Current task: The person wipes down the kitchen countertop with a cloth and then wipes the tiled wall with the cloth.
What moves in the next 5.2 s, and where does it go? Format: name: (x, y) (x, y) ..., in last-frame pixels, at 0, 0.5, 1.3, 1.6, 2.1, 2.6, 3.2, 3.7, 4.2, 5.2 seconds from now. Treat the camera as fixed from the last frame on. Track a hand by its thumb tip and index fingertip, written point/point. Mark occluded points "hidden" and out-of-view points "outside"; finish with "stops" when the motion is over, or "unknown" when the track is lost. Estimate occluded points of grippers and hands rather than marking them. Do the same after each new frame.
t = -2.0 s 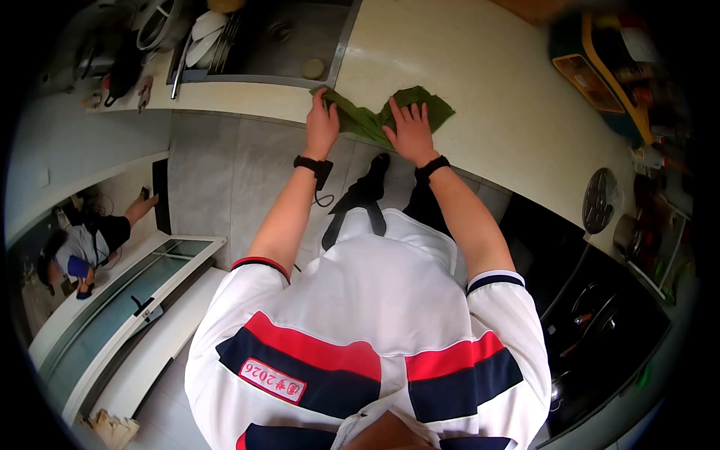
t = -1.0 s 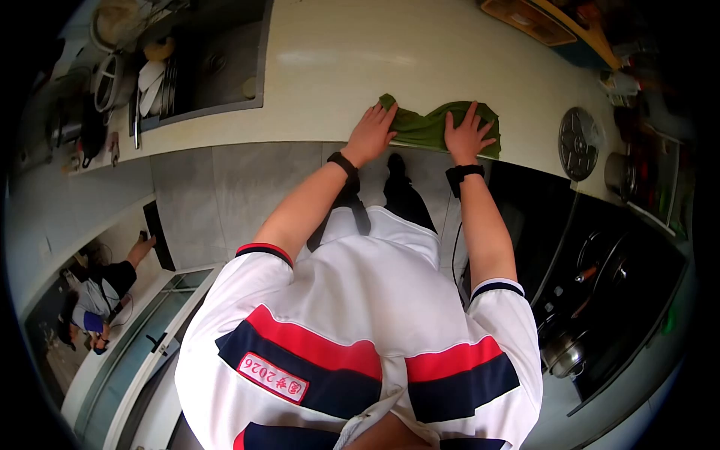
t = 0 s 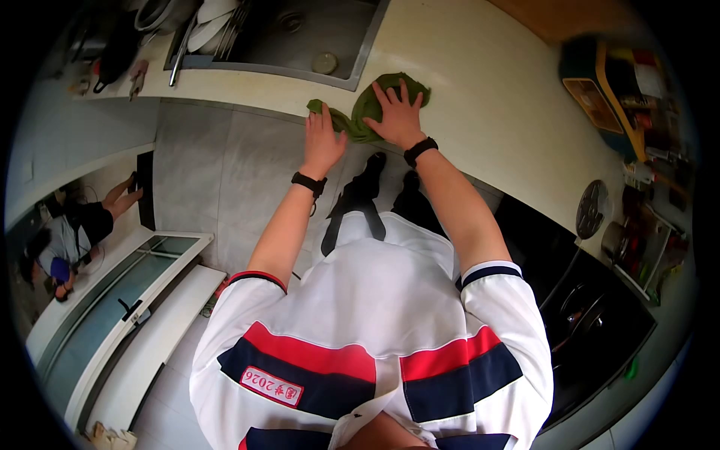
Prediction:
green cloth: (364, 119) (449, 150) (493, 178) (445, 133) (443, 127) (527, 187) (550, 203) (490, 167) (418, 150) (440, 388)
left hand: (343, 132)/(324, 102) (430, 155)/(429, 120) (458, 167)/(467, 139) (398, 130)/(388, 101) (407, 126)/(401, 94) (502, 178)/(515, 156) (529, 197)/(542, 186) (455, 156)/(460, 141) (375, 132)/(373, 123) (471, 381)/(471, 382)
right hand: (367, 119)/(375, 83) (454, 156)/(484, 134) (504, 187)/(528, 171) (475, 142)/(499, 122) (459, 141)/(476, 122) (534, 196)/(551, 189) (552, 209)/(568, 206) (493, 178)/(507, 161) (456, 169)/(461, 158) (413, 393)/(413, 395)

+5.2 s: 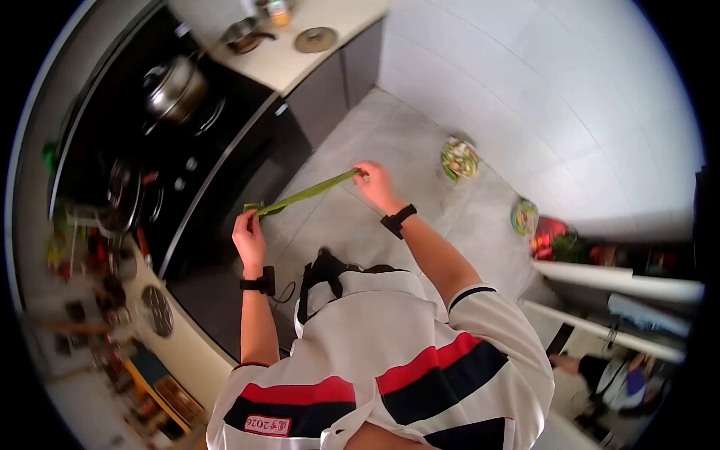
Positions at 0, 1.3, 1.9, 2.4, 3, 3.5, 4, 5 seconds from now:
green cloth: (306, 193) (547, 73) (569, 40) outside (576, 20) (558, 10) (549, 8) (611, 69)
left hand: (253, 215)/(253, 210) (515, 36)/(515, 37) (540, 14)/(540, 6) outside (570, 12)/outside (546, 6)/outside (538, 8)/outside (597, 61)/(604, 46)
right hand: (355, 174)/(356, 168) (583, 109)/(585, 106) (593, 62)/(602, 63) (564, 13)/(576, 12) (588, 32)/(602, 35) (569, 13)/(574, 8) (556, 13)/(556, 4) (621, 87)/(632, 91)

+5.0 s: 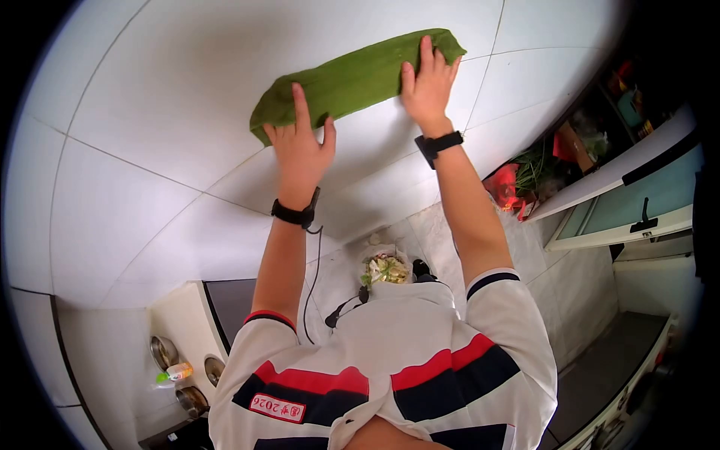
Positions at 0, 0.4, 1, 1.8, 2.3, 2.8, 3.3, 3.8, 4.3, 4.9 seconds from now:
green cloth: (356, 81) (307, 94) (237, 136) (368, 100) (247, 181) (250, 189) (209, 286) (189, 301) (212, 278) (232, 191)
left hand: (329, 119)/(293, 84) (279, 138)/(234, 117) (230, 173)/(183, 172) (292, 109)/(275, 100) (178, 204)/(173, 202) (184, 218)/(181, 208) (164, 293)/(156, 267) (196, 236)/(191, 215) (162, 292)/(148, 261) (197, 212)/(180, 201)
right hand: (402, 64)/(421, 37) (339, 69)/(383, 36) (241, 125)/(239, 82) (401, 79)/(420, 51) (267, 169)/(246, 152) (297, 153)/(290, 123) (230, 241)/(206, 221) (210, 266)/(186, 248) (256, 228)/(236, 196) (250, 177)/(227, 158)

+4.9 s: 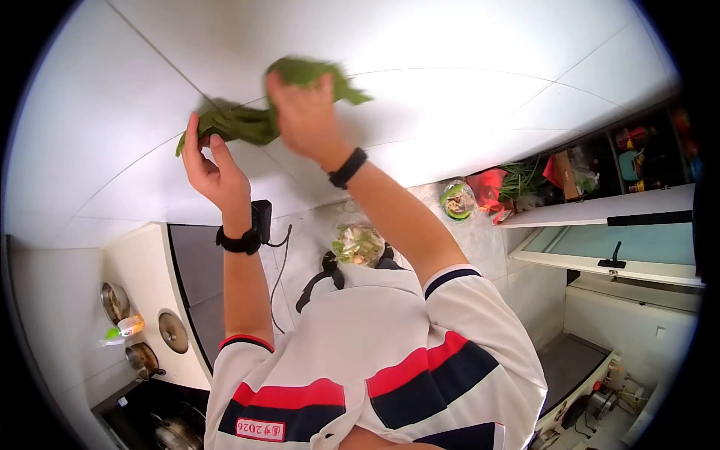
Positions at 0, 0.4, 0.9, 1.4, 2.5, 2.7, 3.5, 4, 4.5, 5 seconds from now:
green cloth: (268, 119) (228, 145) (371, 75) (189, 117) (238, 106) (229, 106) (202, 118) (94, 132) (87, 162) (126, 146)
left hand: (214, 135)/(194, 115) (183, 153)/(162, 137) (321, 86)/(313, 41) (199, 134)/(160, 115) (217, 112)/(190, 94) (202, 103)/(169, 86) (172, 112)/(133, 97) (76, 133)/(53, 144) (67, 152)/(44, 154) (102, 155)/(76, 155)
right hand: (288, 109)/(271, 76) (245, 140)/(232, 112) (433, 53)/(473, 30) (200, 122)/(172, 97) (264, 75)/(280, 24) (258, 76)/(267, 24) (236, 101)/(239, 46) (141, 141)/(128, 91) (120, 153)/(95, 115) (183, 131)/(167, 85)

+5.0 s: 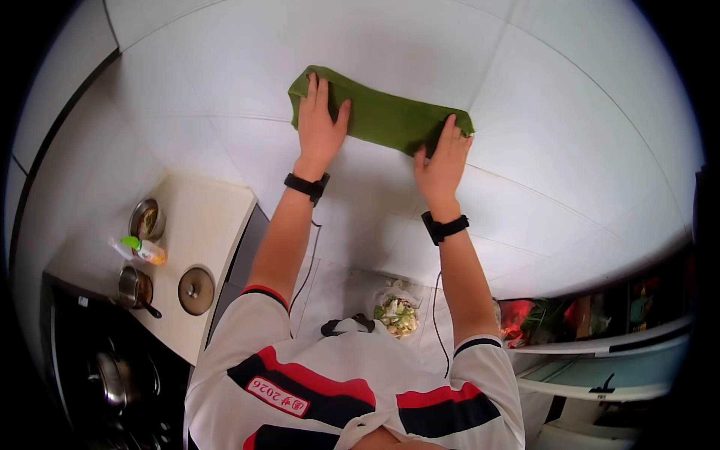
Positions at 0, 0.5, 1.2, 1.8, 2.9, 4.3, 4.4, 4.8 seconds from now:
green cloth: (382, 118) (453, 133) (328, 74) (301, 77) (392, 92) (264, 94) (264, 93) (270, 100)
left hand: (347, 103)/(323, 78) (415, 128)/(410, 89) (311, 84)/(290, 52) (303, 101)/(290, 72) (375, 90)/(370, 62) (249, 91)/(224, 71) (247, 87)/(223, 67) (261, 96)/(242, 72)
right hand: (425, 147)/(453, 117) (499, 155)/(521, 151) (352, 51)/(368, 29) (304, 85)/(307, 57) (418, 92)/(442, 84) (282, 87)/(294, 65) stops

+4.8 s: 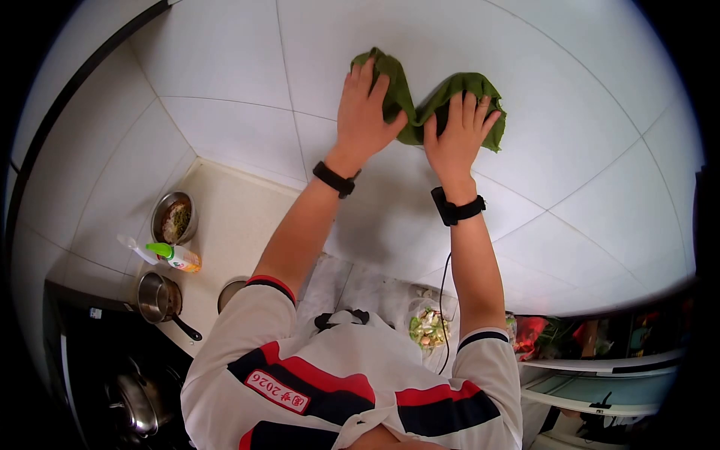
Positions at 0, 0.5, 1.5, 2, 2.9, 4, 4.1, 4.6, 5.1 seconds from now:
green cloth: (419, 121) (417, 125) (430, 94) (422, 89) (391, 59) (563, 127) (573, 134) (567, 128) (413, 76)
left hand: (402, 111)/(386, 74) (395, 109)/(377, 72) (413, 59)/(397, 16) (408, 68)/(397, 29) (357, 29)/(321, 1) (550, 108)/(543, 64) (560, 117)/(561, 80) (542, 101)/(541, 59) (379, 61)/(360, 27)
right hand: (433, 114)/(455, 91) (435, 120)/(456, 96) (436, 106)/(459, 84) (425, 102)/(448, 77) (418, 101)/(440, 79) (582, 142)/(604, 145) (594, 154)/(614, 160) (599, 139)/(622, 141) (436, 71)/(445, 42)

